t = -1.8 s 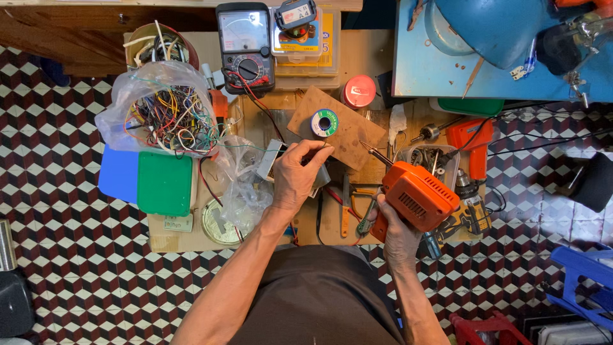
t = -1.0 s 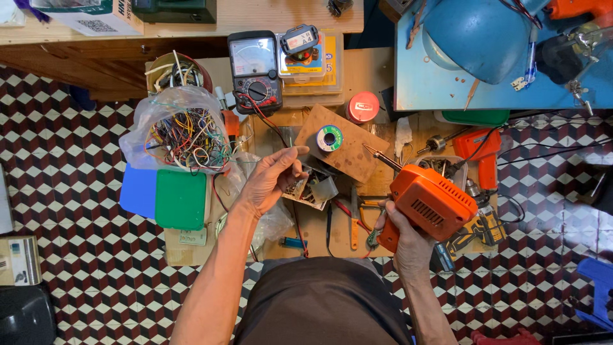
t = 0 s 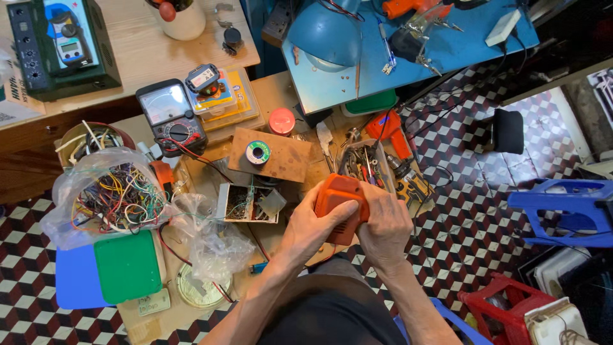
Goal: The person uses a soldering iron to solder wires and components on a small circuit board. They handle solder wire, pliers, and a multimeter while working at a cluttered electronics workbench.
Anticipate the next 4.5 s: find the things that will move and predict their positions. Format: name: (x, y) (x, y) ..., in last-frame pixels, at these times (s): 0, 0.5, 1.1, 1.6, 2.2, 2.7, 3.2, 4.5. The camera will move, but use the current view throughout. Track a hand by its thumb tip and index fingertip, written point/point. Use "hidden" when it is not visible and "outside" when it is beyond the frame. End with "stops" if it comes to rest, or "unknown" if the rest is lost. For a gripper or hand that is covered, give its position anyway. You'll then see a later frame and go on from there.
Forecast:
orange soldering gun: (341, 206) (355, 210) (390, 203) (389, 200) (387, 205) (436, 158) (500, 30) (466, 16)
left hand: (349, 204)/(333, 182) (354, 197)/(348, 199) (412, 218)/(362, 190) (412, 213)/(370, 187) (400, 213)/(366, 184) (413, 196)/(393, 171) (388, 190)/(365, 167) (306, 213)/(314, 182)
right hand: (365, 206)/(367, 188) (386, 209)/(374, 187) (390, 210)/(389, 178) (391, 204)/(386, 174) (399, 218)/(386, 196) (444, 180)/(435, 165) (489, 50)/(509, 39) (339, 227)/(314, 199)

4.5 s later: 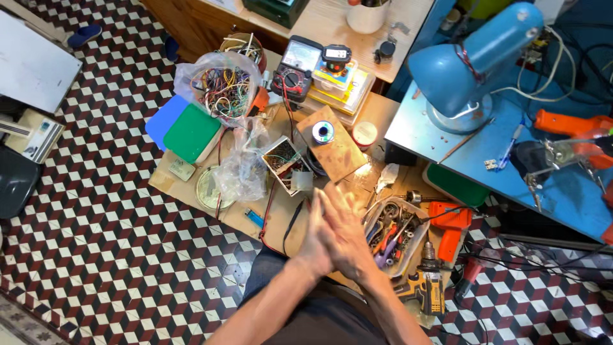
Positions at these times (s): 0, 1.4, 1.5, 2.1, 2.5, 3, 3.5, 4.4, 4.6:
short thin wire: hidden hidden hidden (338, 163) (339, 165) (337, 164) (334, 214) (327, 232) (319, 227)
left hand: (310, 197)/(341, 190) (315, 127)/(310, 123) (316, 129)/(311, 126) (332, 158)/(333, 172) (333, 158)/(334, 172) (334, 162)/(334, 175) (337, 191)/(330, 201) (322, 218)/(321, 222) (298, 216)/(300, 218)
right hand: (321, 230)/(325, 194) (328, 175)/(335, 174) (331, 177)/(334, 180) (346, 169)/(339, 164) (347, 172)/(341, 167) (338, 169)/(336, 166) (342, 230)/(338, 234) (343, 242)/(335, 239) (338, 234)/(335, 234)

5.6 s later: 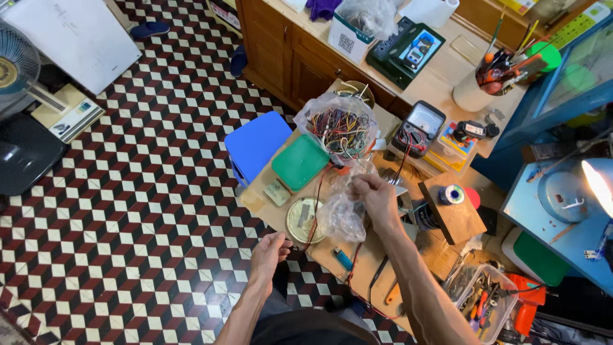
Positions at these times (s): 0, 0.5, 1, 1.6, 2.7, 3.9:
left hand: (282, 234)/(287, 238) (278, 208)/(285, 217) (320, 117)/(348, 122) (236, 172)/(257, 176) (323, 332)/(323, 323) (427, 215)/(425, 212)
right hand: (358, 180)/(353, 179) (384, 99)/(377, 114) (337, 137)/(339, 117) (312, 184)/(303, 195) outside (483, 321)/(449, 292)

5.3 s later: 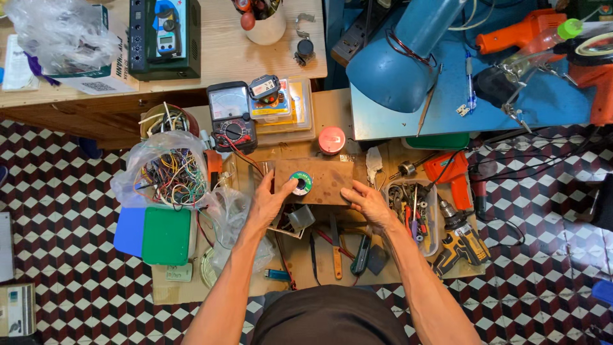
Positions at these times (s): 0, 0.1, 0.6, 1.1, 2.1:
brown rectangular board: (314, 181) (314, 180) (316, 174) (329, 170) (329, 170)
solder spool with green label: (300, 183) (300, 183) (305, 175) (322, 167) (322, 167)
left hand: (295, 181)/(285, 167) (295, 183)/(284, 169) (292, 178)/(270, 164) (199, 255)/(235, 234) outside/(203, 328)
right hand: (344, 191)/(340, 184) (345, 189)/(340, 181) (357, 187)/(366, 177) (307, 259)/(304, 234) outside/(281, 316)

